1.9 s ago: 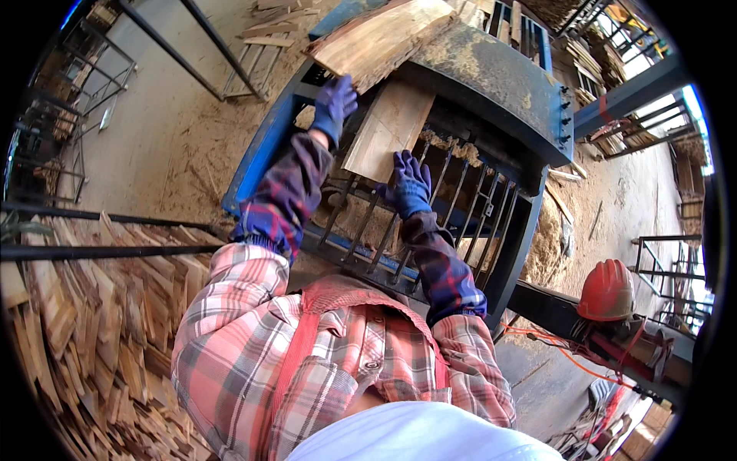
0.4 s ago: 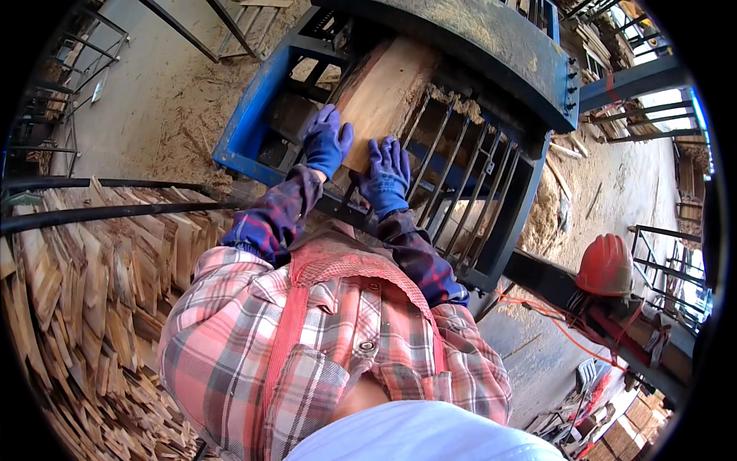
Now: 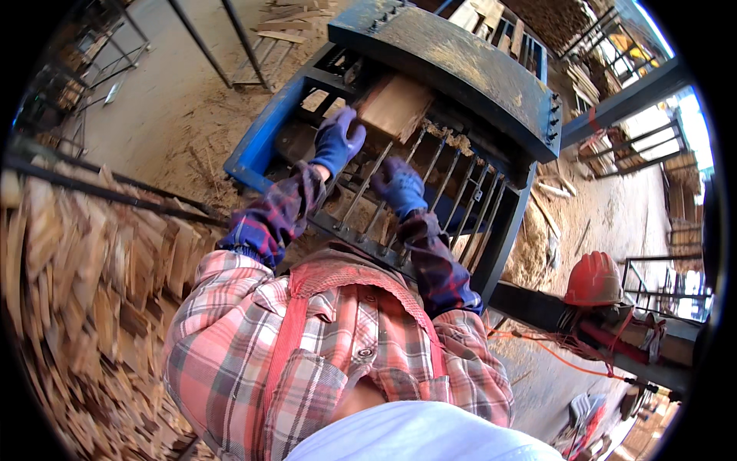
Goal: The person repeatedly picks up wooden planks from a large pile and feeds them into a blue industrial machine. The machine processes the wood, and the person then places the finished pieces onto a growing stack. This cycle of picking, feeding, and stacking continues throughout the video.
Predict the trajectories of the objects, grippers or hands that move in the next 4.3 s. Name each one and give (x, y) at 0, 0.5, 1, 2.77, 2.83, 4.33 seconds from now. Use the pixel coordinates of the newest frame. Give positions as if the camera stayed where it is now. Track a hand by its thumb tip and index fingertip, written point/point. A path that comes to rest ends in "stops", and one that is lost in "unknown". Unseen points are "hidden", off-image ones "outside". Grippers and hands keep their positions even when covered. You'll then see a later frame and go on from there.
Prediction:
left hand: (361, 128)/(354, 116) (238, 249)/(240, 250) (189, 313)/(188, 310) unknown
right hand: (371, 178)/(384, 162) (260, 281)/(257, 264) (174, 296)/(167, 279) unknown

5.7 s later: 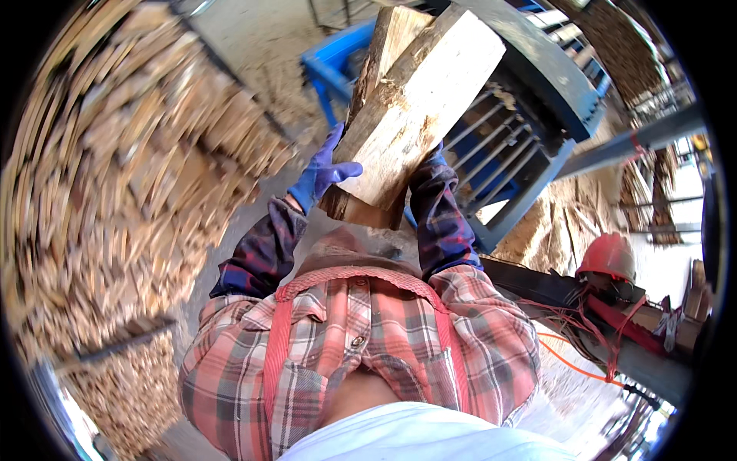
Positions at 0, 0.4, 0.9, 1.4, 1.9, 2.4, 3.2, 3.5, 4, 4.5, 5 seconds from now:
bundle of rough wooden planks: (403, 115) (476, 32) (496, 47) (456, 33) (456, 33) (456, 33) hidden hidden hidden hidden hidden
pale rough wooden plank: (420, 101) (490, 24) (517, 49) (501, 103) (415, 106) (429, 118) hidden hidden hidden hidden hidden
yellowish plank with dark bark edge: hidden hidden hidden hidden hidden (460, 69) (468, 115) (425, 94) (438, 99) hidden hidden
brown bark-covered slab: hidden hidden hidden hidden hidden hidden hidden hidden (451, 46) (461, 67) (433, 104)
left hand: (358, 168)/(339, 127) (441, 21)/(441, 5) (489, 66)/(481, 48) (471, 102)/(467, 101) (384, 114)/(379, 109) (406, 127)/(402, 117) (425, 123)/(422, 116) (391, 105)/(389, 102) (426, 96)/(424, 75) (438, 117)/(452, 103) (400, 115)/(394, 111)
right hand: (429, 110)/(407, 101) (522, 47)/(504, 31) (495, 71)/(486, 74) (467, 129)/(465, 133) (376, 153)/(400, 128) (425, 138)/(434, 128) (433, 163)/(432, 159) (388, 132)/(417, 118) (399, 146)/(422, 126) (466, 102)/(456, 99) (421, 122)/(426, 118)

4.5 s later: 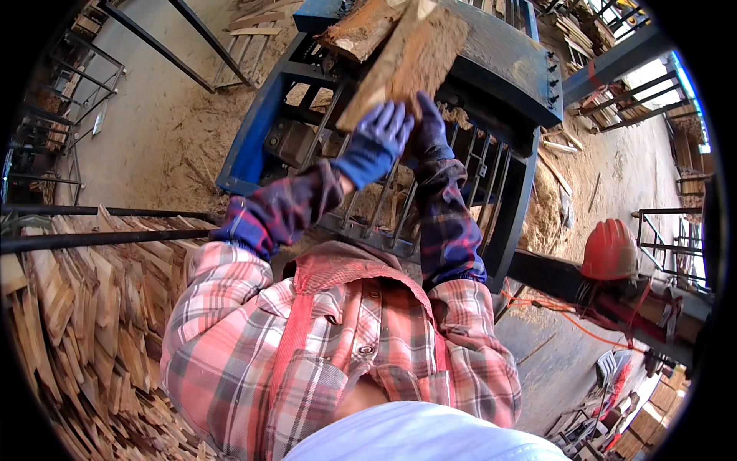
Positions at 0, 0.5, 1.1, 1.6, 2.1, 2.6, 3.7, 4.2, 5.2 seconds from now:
brown bark-covered slab: (409, 67) (387, 120) (391, 100) hidden hidden hidden hidden hidden hidden
bark slab with pale patch: (363, 29) (363, 29) (363, 29) (398, 51) (385, 110) (378, 93) hidden hidden hidden
left hand: (398, 138)/(409, 116) (354, 138)/(344, 129) (365, 113)/(355, 114) (373, 96)/(379, 92) (346, 133)/(341, 123) (343, 137)/(332, 126) (289, 254)/(291, 251) (243, 306)/(238, 302) (160, 420)/(151, 419)
right hand: (423, 102)/(410, 101) (381, 152)/(384, 138) (359, 168)/(371, 138) (422, 88)/(408, 86) (384, 135)/(379, 126) (345, 176)/(358, 143) (301, 270)/(299, 258) (264, 286)/(255, 271) unknown

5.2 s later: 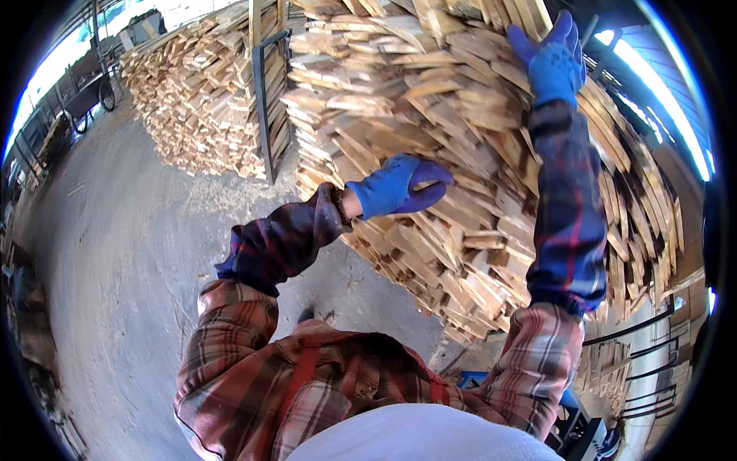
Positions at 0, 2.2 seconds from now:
left hand: (437, 190)/(447, 178) outside
right hand: (520, 24)/(569, 11) (521, 76)/(567, 2)

